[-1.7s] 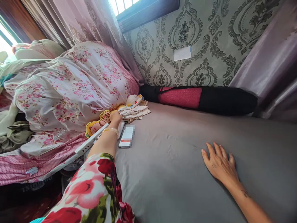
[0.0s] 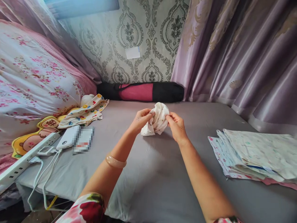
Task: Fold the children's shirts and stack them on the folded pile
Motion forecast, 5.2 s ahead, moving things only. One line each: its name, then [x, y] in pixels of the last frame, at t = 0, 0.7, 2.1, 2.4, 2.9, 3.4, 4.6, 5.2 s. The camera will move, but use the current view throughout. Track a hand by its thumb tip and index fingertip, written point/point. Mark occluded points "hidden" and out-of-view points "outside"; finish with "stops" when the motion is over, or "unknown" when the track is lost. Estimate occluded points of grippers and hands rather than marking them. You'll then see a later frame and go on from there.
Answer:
white patterned baby shirt: [156, 120] [155, 135] [156, 136] [155, 137] [155, 136] [149, 128] [159, 109] [155, 106]
left hand: [156, 114]/[156, 114] [138, 110]/[137, 110] [142, 119]/[141, 118] [142, 117]/[140, 118] [138, 114]/[138, 116] [122, 112]/[121, 113] [138, 97]/[136, 97] [134, 86]/[133, 89]
right hand: [166, 115]/[163, 114] [175, 125]/[175, 116] [176, 117]/[177, 117] [171, 119]/[171, 119] [170, 118]/[170, 120] [172, 114]/[174, 115] [175, 90]/[175, 93] [178, 89]/[175, 90]

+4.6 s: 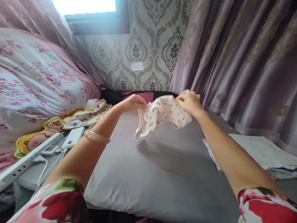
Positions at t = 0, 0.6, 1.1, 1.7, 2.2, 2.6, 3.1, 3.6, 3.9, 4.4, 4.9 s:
white patterned baby shirt: [161, 113] [157, 111] [156, 124] [153, 149] [152, 143] [152, 137] [152, 138] [154, 136] [152, 135] stops
left hand: [148, 101]/[145, 101] [144, 93]/[142, 95] [139, 98]/[137, 100] [143, 124]/[143, 125] [141, 121]/[142, 121] [142, 117]/[142, 119] [145, 116]/[144, 118] [158, 121]/[159, 120] [167, 125]/[168, 122] [171, 128]/[170, 122] [169, 129]/[169, 122]
right hand: [176, 97]/[175, 100] [178, 97]/[175, 98] [173, 103]/[176, 107] [166, 126]/[165, 128] [165, 123]/[165, 124] [164, 119]/[164, 120] [162, 118]/[162, 119] [175, 124]/[176, 129] [180, 136]/[180, 134] [192, 129]/[190, 129] [167, 122]/[166, 120]

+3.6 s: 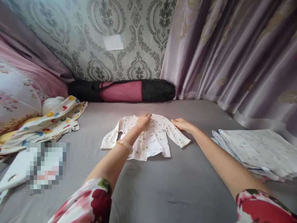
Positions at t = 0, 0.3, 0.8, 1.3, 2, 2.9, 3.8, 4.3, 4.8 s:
left hand: [149, 119]/[151, 117] [161, 123]/[162, 119] [166, 126]/[164, 119] [163, 127]/[163, 119] [168, 127]/[163, 119] [123, 141]/[122, 135] [94, 125]/[95, 126] [97, 126]/[94, 128] [96, 140]/[95, 143]
right hand: [171, 121]/[172, 127] [178, 137]/[177, 134] [190, 125]/[187, 124] [160, 121]/[159, 117] [179, 127]/[179, 122] [148, 120]/[153, 115] [124, 123]/[125, 118] [119, 126]/[122, 120] [166, 130]/[164, 132]

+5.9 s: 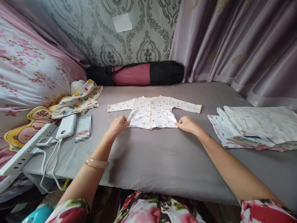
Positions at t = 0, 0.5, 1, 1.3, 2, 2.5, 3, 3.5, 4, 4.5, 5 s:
left hand: [128, 123]/[126, 122] [146, 123]/[150, 122] [151, 129]/[150, 128] [150, 127]/[150, 129] [154, 127]/[157, 120] [154, 127]/[158, 121] [154, 122]/[154, 117] [152, 122]/[145, 115] [150, 122]/[144, 115] [153, 125]/[153, 117] [149, 125]/[154, 120]
right hand: [177, 124]/[180, 128] [155, 125]/[153, 124] [157, 118]/[157, 121] [156, 118]/[156, 121] [158, 117]/[159, 111] [155, 104]/[159, 99] [156, 100]/[160, 96] [139, 103]/[140, 99] [139, 99]/[141, 95] [165, 102]/[168, 98] [161, 108]/[162, 102]

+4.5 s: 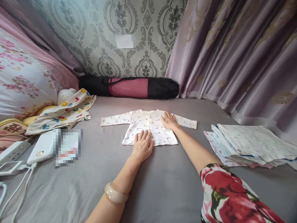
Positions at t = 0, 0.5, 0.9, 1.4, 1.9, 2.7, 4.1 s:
left hand: [153, 141]/[151, 133] [148, 141]/[152, 136] [148, 141]/[152, 135] [156, 142]/[156, 135] [155, 142]/[155, 135] [156, 142]/[156, 135] [168, 119]/[168, 114]
right hand: [162, 116]/[165, 112] [159, 123]/[159, 117] [157, 131]/[157, 124] [163, 117]/[164, 113] [166, 116]/[165, 113] [191, 120]/[193, 119] [192, 104]/[190, 103]

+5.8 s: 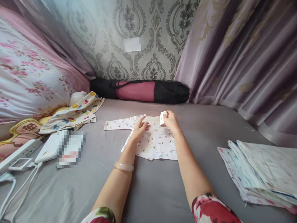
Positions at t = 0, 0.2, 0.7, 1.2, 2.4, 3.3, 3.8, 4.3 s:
left hand: [147, 121]/[145, 116] [147, 119]/[148, 115] [150, 122]/[152, 121] [147, 125]/[150, 124] [150, 127]/[149, 123] [122, 121]/[121, 120] [112, 124]/[106, 124] [111, 127]/[108, 125]

